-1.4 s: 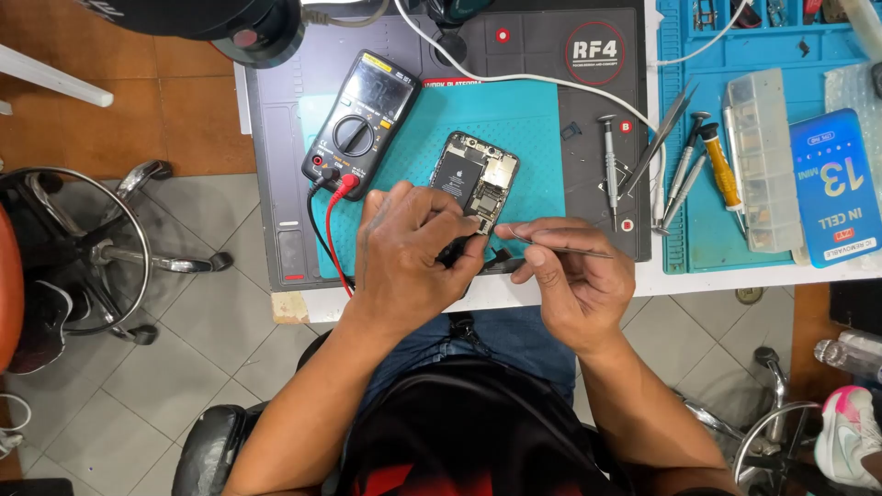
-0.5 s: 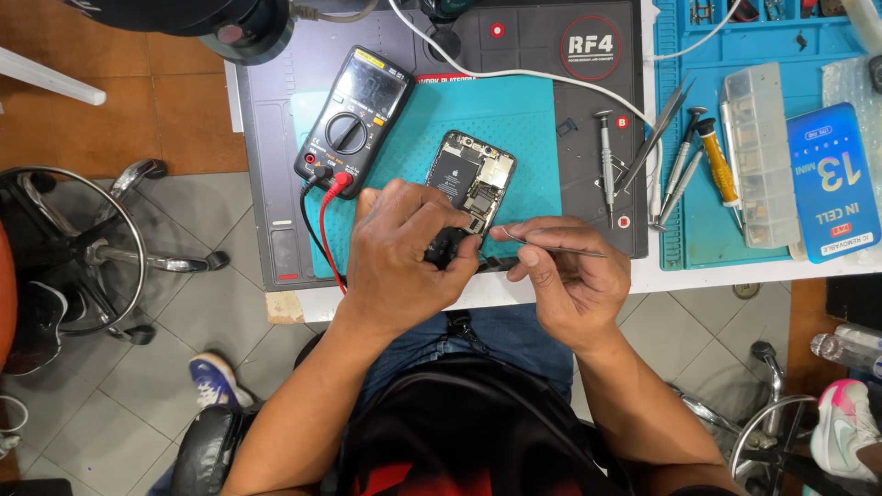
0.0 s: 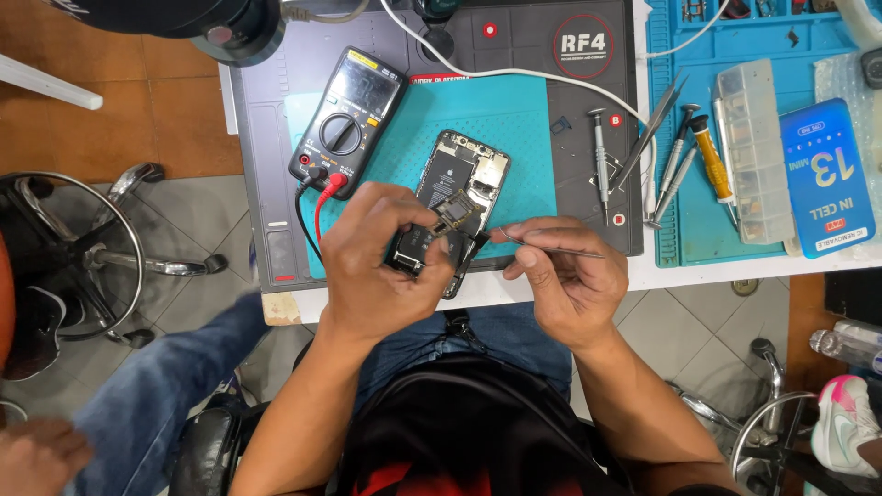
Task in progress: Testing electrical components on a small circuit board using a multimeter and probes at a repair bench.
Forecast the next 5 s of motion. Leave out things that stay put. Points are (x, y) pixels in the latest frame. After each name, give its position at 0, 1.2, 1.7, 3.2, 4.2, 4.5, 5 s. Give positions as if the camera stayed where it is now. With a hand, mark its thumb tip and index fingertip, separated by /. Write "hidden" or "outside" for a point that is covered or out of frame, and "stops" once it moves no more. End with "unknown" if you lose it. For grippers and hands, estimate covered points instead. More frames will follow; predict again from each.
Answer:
small phone logic board: (453, 214) (409, 222) (417, 223) (433, 202) (435, 198) (426, 192) (426, 193)
opened phone with exposed battery: (452, 204) (444, 216) (535, 165) (583, 3) stops
black digital multimeter: (347, 121) (347, 121) (347, 121) (351, 122) (290, 70) (294, 100) (294, 100)
black stereo microscope head: (207, 17) (207, 17) (207, 17) (207, 17) (207, 17) (194, 19) (164, 25)
left hand: (433, 236)/(435, 225) (390, 251)/(400, 251) (396, 253)/(405, 251) (374, 187)/(301, 113) (345, 159)/(242, 89) unknown
right hand: (524, 249)/(528, 239) (454, 281)/(460, 287) (585, 213)/(592, 237) (618, 90)/(617, 80) (452, 213)/(451, 172) (437, 207)/(446, 181) (439, 207)/(443, 180)

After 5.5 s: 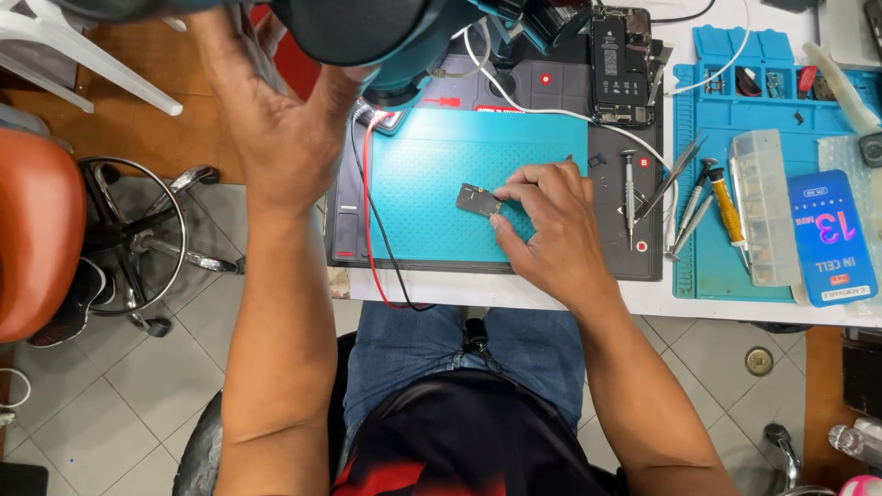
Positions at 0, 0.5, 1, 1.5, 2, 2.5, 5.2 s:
black stereo microscope head: (365, 34) outside stops
red and black probes with leads: (390, 287) (390, 287) (383, 267) (409, 286) (400, 400) (466, 333) hidden
stack of phones and screens: hidden hidden hidden outside outside outside (767, 67)
left hand: (355, 53)/outside (411, 234)/(351, 187) (397, 249)/(392, 253) (395, 244)/(431, 232) (537, 395)/(533, 389) (480, 385)/(465, 405) unknown
right hand: (496, 217)/(499, 196) (502, 212)/(503, 190) (446, 349)/(448, 307) (464, 314)/(459, 299) (581, 467)/(540, 393) (855, 39)/outside outside

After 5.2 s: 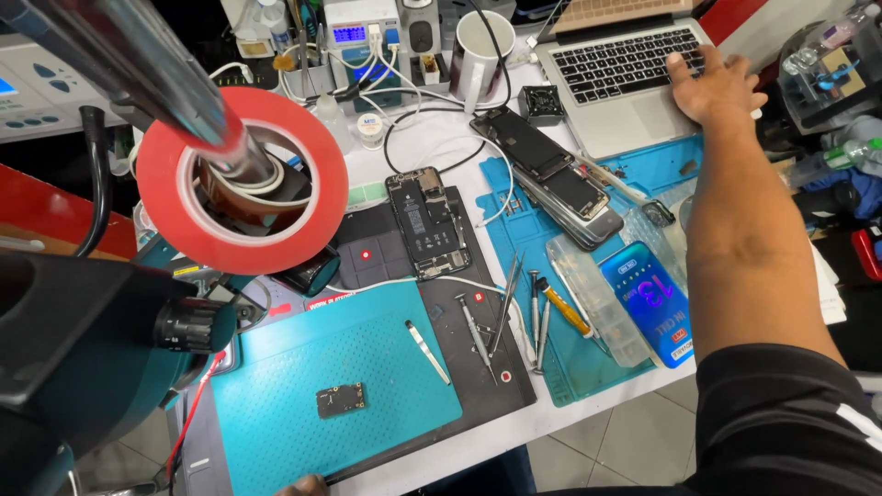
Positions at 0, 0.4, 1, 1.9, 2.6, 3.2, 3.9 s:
right hand: (674, 53)/(701, 46) (635, 99)/(655, 79) (624, 100)/(654, 81) (646, 117)/(679, 113) (648, 156)/(669, 118) (647, 154)/(667, 111) (627, 136)/(623, 95)

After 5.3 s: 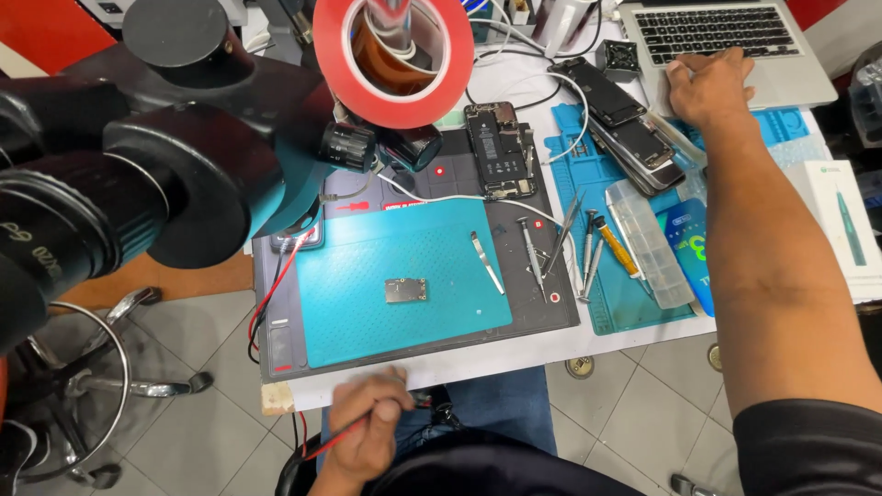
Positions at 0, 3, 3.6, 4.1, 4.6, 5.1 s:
red and black probes with leads: (361, 424) (377, 434) (374, 427) stops
left hand: (388, 408)/(410, 408) outside (466, 401)/(449, 413) stops

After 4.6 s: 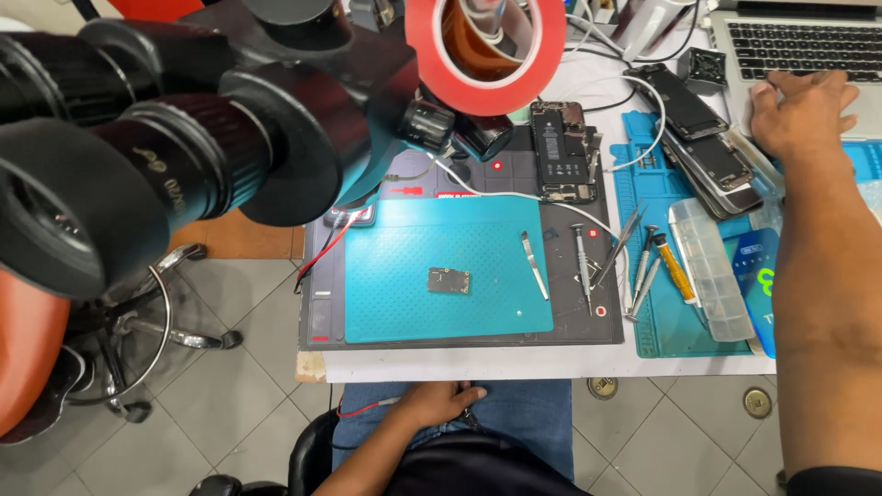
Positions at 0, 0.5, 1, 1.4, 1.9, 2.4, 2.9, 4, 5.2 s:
red and black probes with leads: (390, 402) (389, 403) (389, 404) (389, 403) (390, 401) (392, 400) (391, 400) (409, 405) (409, 405)
left hand: (484, 392)/(463, 399) (483, 390)/(461, 400) (483, 388)/(457, 397) (481, 387)/(461, 395) (484, 386)/(459, 396) (484, 384)/(456, 396) (483, 385)/(459, 395) (516, 457)/(515, 433) (435, 289)/(428, 304)

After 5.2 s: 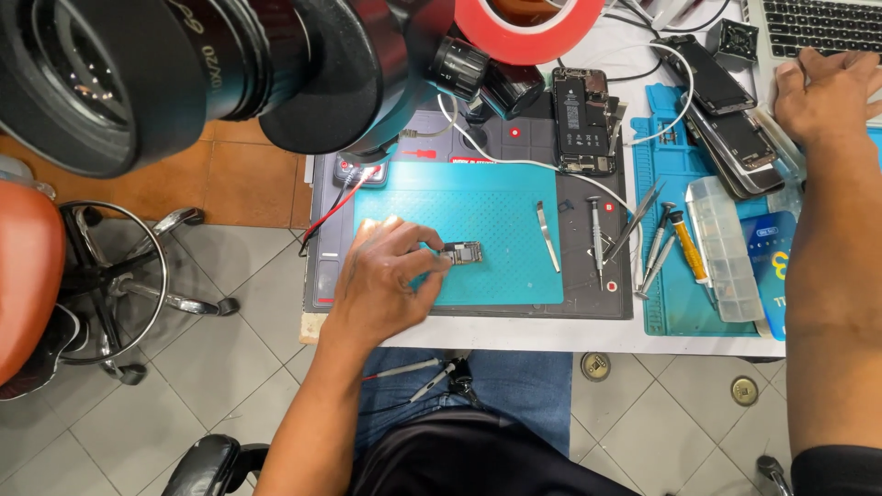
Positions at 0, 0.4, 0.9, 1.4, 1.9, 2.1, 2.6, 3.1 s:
left hand: (446, 259)/(438, 273) (457, 268)/(445, 246) (455, 267)/(444, 244) (454, 267)/(444, 244) (454, 266)/(444, 244) (455, 267)/(444, 243) (459, 276)/(446, 257) (459, 276)/(447, 261)

